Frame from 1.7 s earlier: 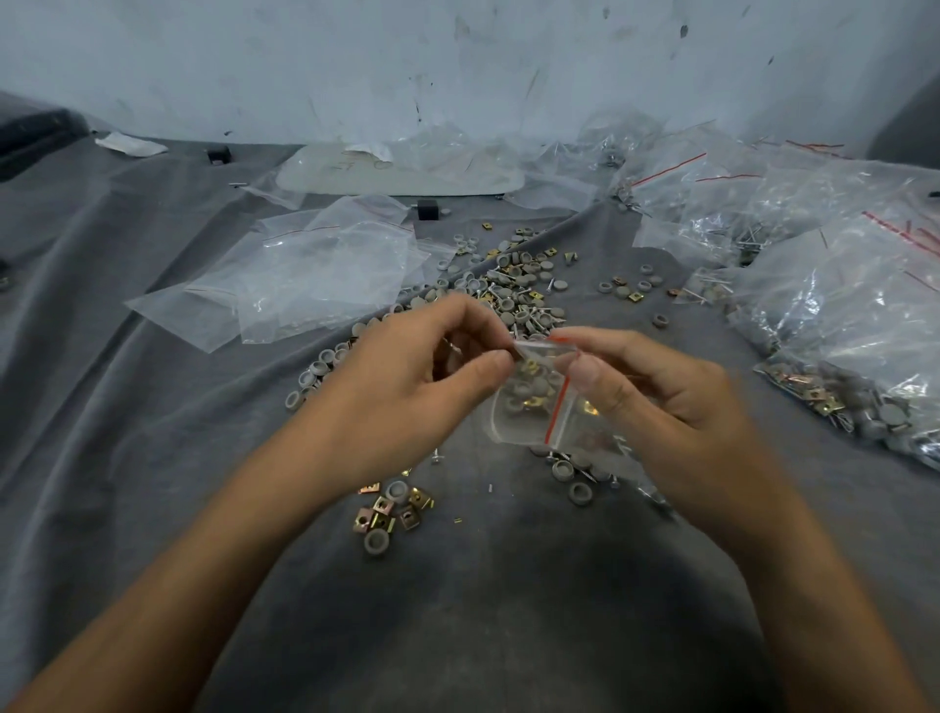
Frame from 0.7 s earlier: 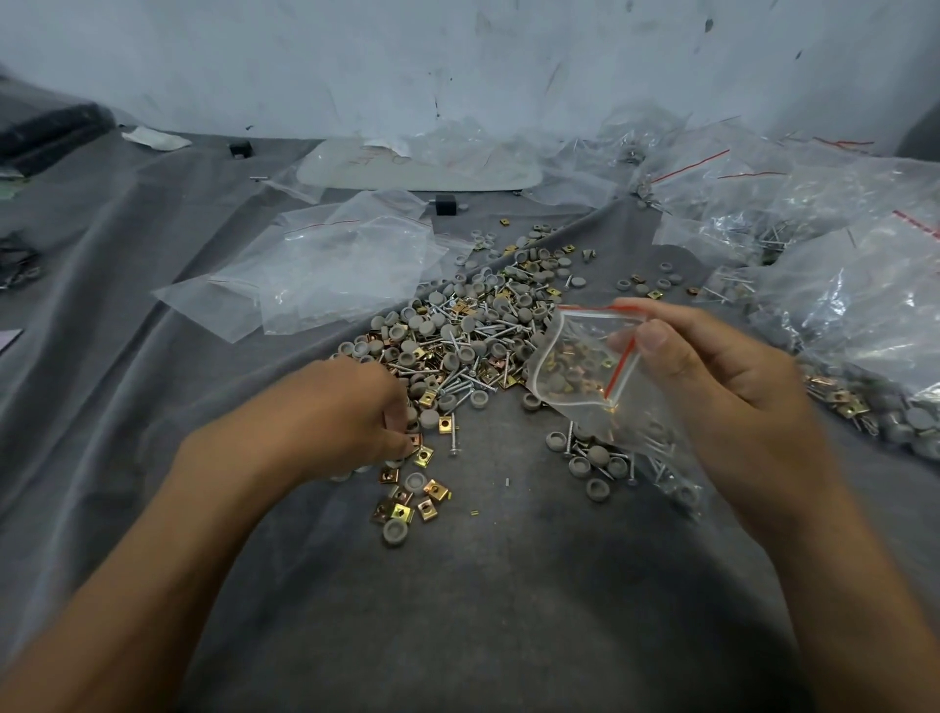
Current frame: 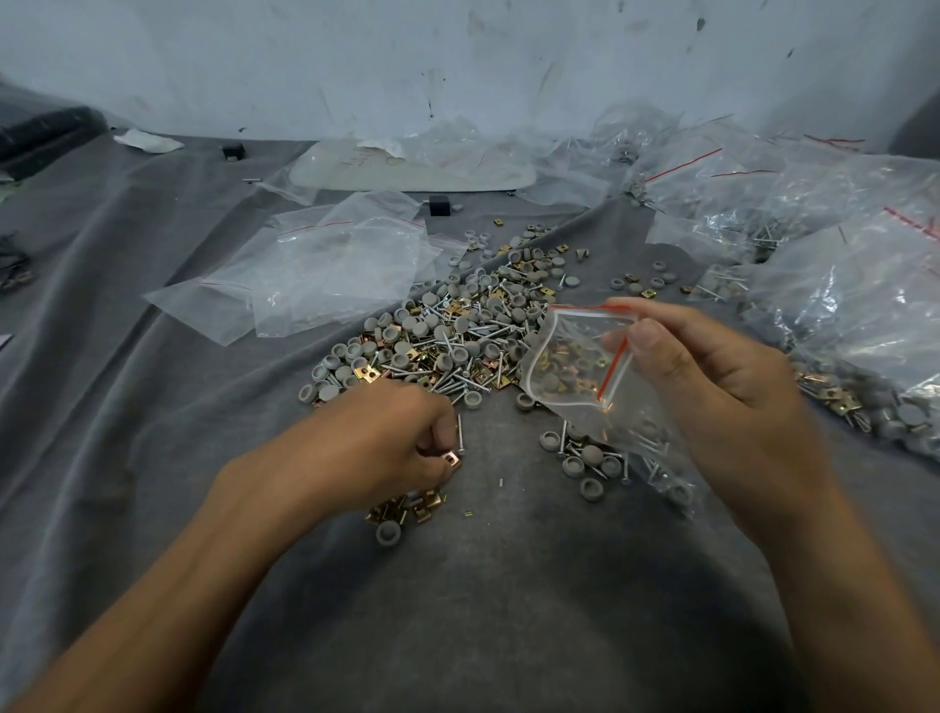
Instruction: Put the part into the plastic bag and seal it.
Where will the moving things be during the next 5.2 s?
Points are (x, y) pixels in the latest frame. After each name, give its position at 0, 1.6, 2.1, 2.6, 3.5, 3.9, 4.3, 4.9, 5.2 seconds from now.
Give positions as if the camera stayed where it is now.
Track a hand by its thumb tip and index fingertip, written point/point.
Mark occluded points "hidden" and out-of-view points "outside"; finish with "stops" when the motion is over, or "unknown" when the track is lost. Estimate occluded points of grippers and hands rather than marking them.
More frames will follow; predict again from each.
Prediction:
clear zip bag with thick red strip: (613, 403) (616, 398) (586, 401) (558, 403) (511, 352) (528, 361) (511, 313) (459, 313) (474, 304)
left hand: (452, 466)/(445, 452) (546, 332)/(561, 281) (579, 319)/(589, 272) (516, 319)/(521, 311) (488, 265)/(493, 266) (504, 264)/(508, 263) (452, 214)/(452, 221) (390, 205)/(389, 218) (380, 202)/(387, 212)
right hand: (646, 324)/(615, 297) (665, 320)/(628, 300) unknown

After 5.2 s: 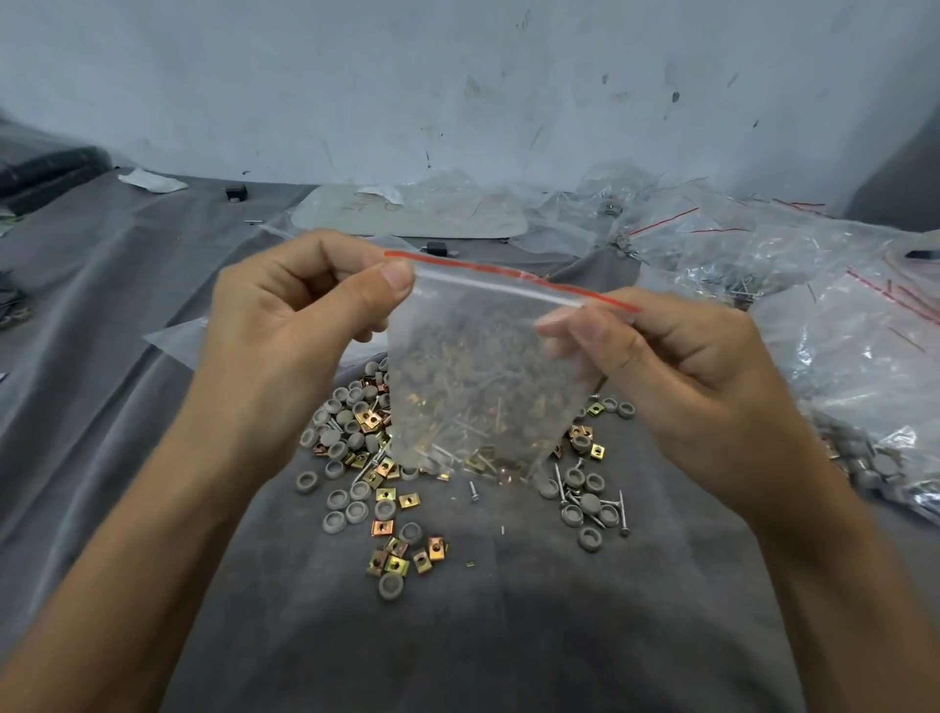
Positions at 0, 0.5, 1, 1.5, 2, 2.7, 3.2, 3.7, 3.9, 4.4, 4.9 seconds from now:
clear zip bag with thick red strip: (489, 368) (531, 403) outside hidden hidden hidden hidden hidden hidden hidden hidden
clear zip bag with thin red line: hidden hidden hidden (353, 292) (363, 288) (417, 355) (429, 396) (444, 409) (449, 408) (442, 393) (522, 430)
left hand: (405, 274)/(411, 283) (376, 262)/(409, 294) (344, 319)/(365, 315) (358, 346)/(345, 313) (376, 293)/(376, 297) (347, 328)/(343, 339) (371, 363)/(420, 355) (358, 384)/(377, 387) (361, 378)/(378, 390) (359, 380)/(376, 395) (444, 381)/(436, 379)
right hand: (579, 318)/(547, 330) (647, 353)/(593, 360) outside (586, 384)/(569, 366) (566, 385)/(548, 369) (518, 416)/(504, 392) (497, 430)/(465, 417) (477, 473)/(471, 464) (519, 478)/(499, 454) (517, 473)/(500, 433) (608, 375)/(589, 408)

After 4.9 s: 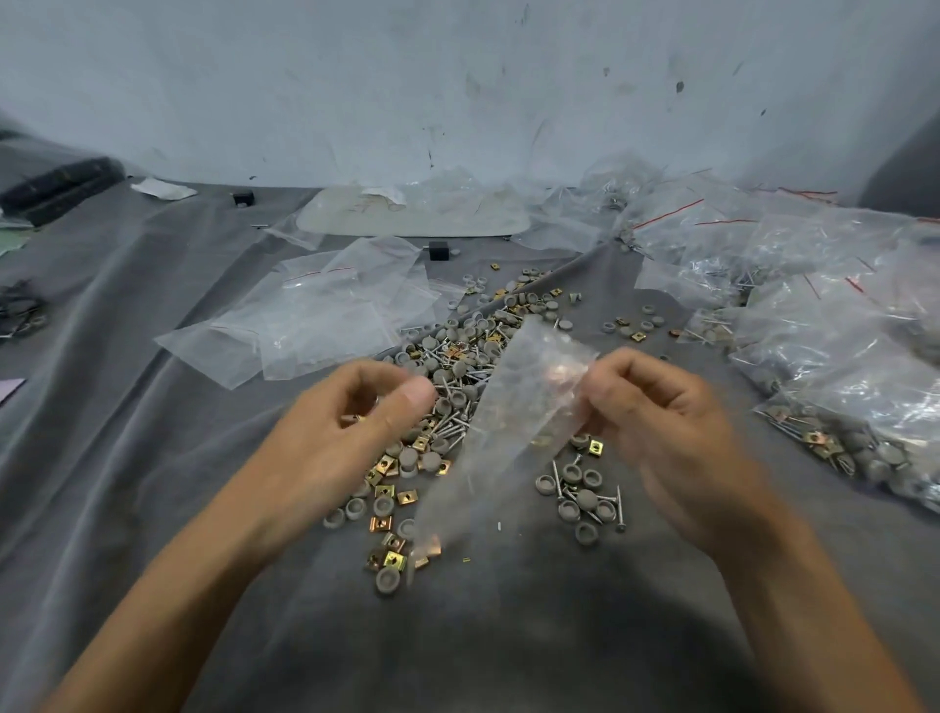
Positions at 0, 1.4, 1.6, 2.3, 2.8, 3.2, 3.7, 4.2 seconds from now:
clear zip bag with thin red line: (507, 426) (676, 441) (653, 432) (598, 479) (602, 480) (603, 481) (605, 482) (591, 489)
small bunch of brass clip nuts: (395, 556) (416, 536) (417, 522) (419, 515) (421, 524) (412, 528) (421, 531) (436, 473)
left hand: (428, 379)/(426, 378) (433, 556)/(429, 500) (413, 527)/(427, 507) (438, 522)/(412, 497) (455, 527)/(444, 498) (424, 542)/(437, 504) (430, 528)/(424, 511) (441, 478)/(431, 478)
right hand: (590, 371)/(576, 403) (676, 341)/(670, 320) (622, 364)/(620, 337) (563, 404)/(551, 379) (568, 405)/(558, 379) (569, 407)/(559, 381) (567, 408)/(558, 384) (549, 429)/(538, 400)

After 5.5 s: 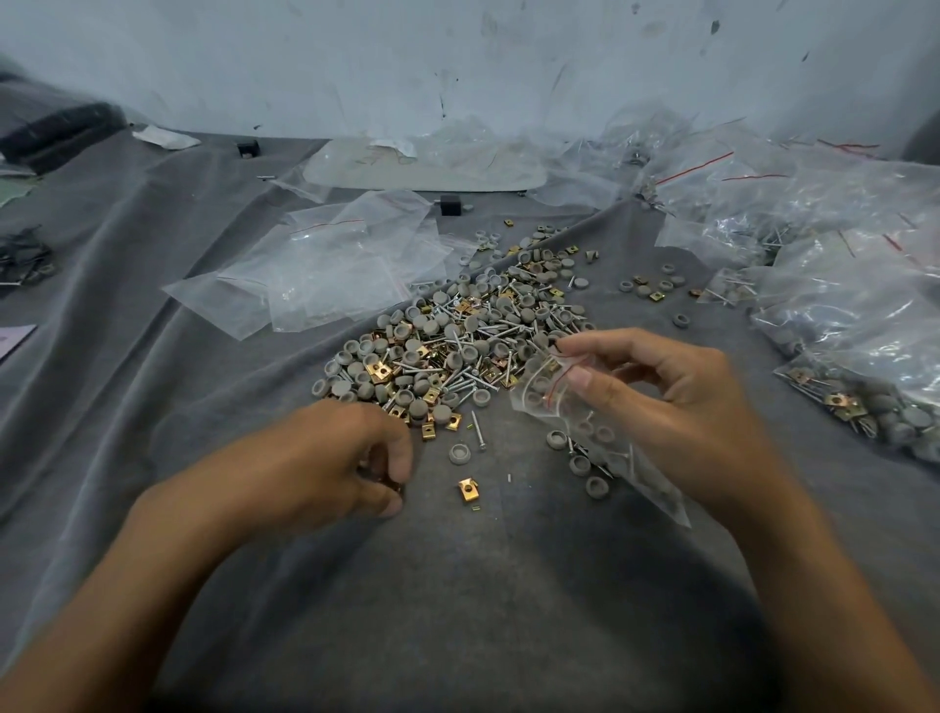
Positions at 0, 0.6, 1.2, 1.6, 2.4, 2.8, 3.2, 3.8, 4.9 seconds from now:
clear zip bag with thin red line: (602, 434) (587, 451) (587, 452) (587, 453) (595, 450) (595, 451) (586, 454) (596, 437) (574, 452)
square brass clip nut: (468, 490) (468, 490) (468, 490) (468, 490) (476, 507) (481, 459) (486, 407) hidden hidden
left hand: (407, 505)/(411, 476) (519, 397)/(512, 377) (392, 481)/(380, 459) (426, 451)/(409, 448) (490, 492)/(487, 475) (479, 484)/(472, 473) (485, 406)/(488, 399) (401, 420)/(393, 421) (499, 388)/(495, 403)
right hand: (572, 378)/(561, 345) (542, 404)/(528, 373) (550, 398)/(537, 367) (546, 406)/(531, 373) (556, 400)/(546, 369) (555, 399)/(543, 371) (545, 410)/(535, 379) (572, 377)/(563, 352) (537, 404)/(525, 376)

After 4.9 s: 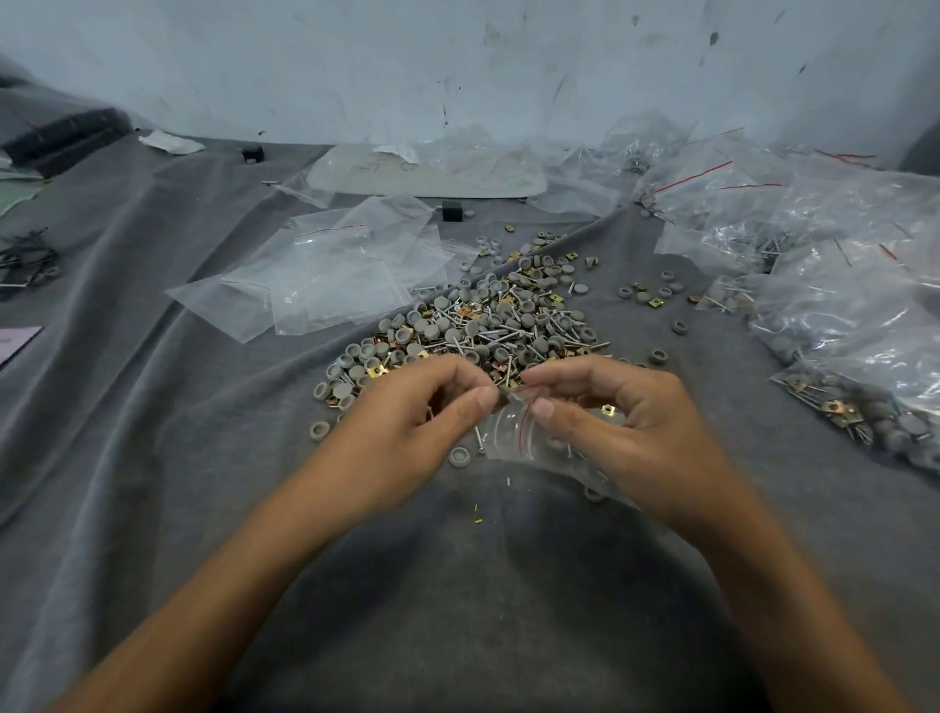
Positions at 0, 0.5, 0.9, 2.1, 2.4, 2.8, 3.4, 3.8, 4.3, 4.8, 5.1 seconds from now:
clear zip bag with thin red line: (573, 456) (609, 420) (602, 433) (594, 441) (593, 440) (593, 440) (592, 441) (595, 441) (599, 433) stops
left hand: (499, 392)/(494, 407) (459, 412)/(461, 394) (483, 393)/(476, 392) (432, 421)/(450, 390) (428, 425)/(440, 399) (427, 417)/(442, 384) (422, 410)/(419, 404) (465, 378)/(453, 367) (507, 382)/(495, 364) (512, 371)/(522, 364) (439, 401)/(435, 407)
right hand: (536, 408)/(524, 381) (604, 352)/(595, 330) (582, 372)/(572, 351) (570, 381)/(559, 359) (568, 382)/(558, 360) (566, 383)/(554, 361) (565, 384)/(554, 362) (568, 384)/(557, 361) (573, 377)/(564, 353) stops

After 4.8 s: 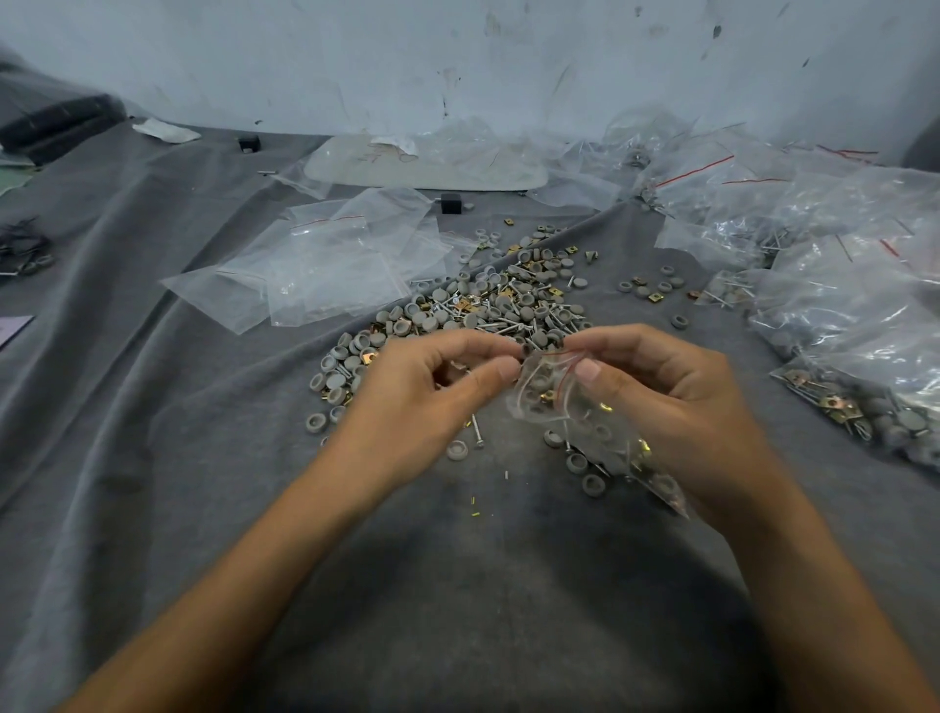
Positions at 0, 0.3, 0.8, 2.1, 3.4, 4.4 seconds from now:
clear zip bag with thin red line: (599, 426) (599, 426) (597, 432) (578, 443) (611, 414) (600, 422)
round grey plastic cap: (457, 450) (457, 450) (457, 450) (496, 385) hidden hidden
left hand: (511, 363)/(521, 357) (437, 393)/(432, 400) (479, 385)/(477, 381) (498, 399)/(486, 388) (419, 441)/(407, 421) (447, 386)/(448, 385)
right hand: (578, 368)/(566, 346) (578, 367)/(567, 341) (573, 372)/(560, 347) (546, 394)/(533, 371) (615, 351)/(598, 330) (589, 359)/(572, 338)

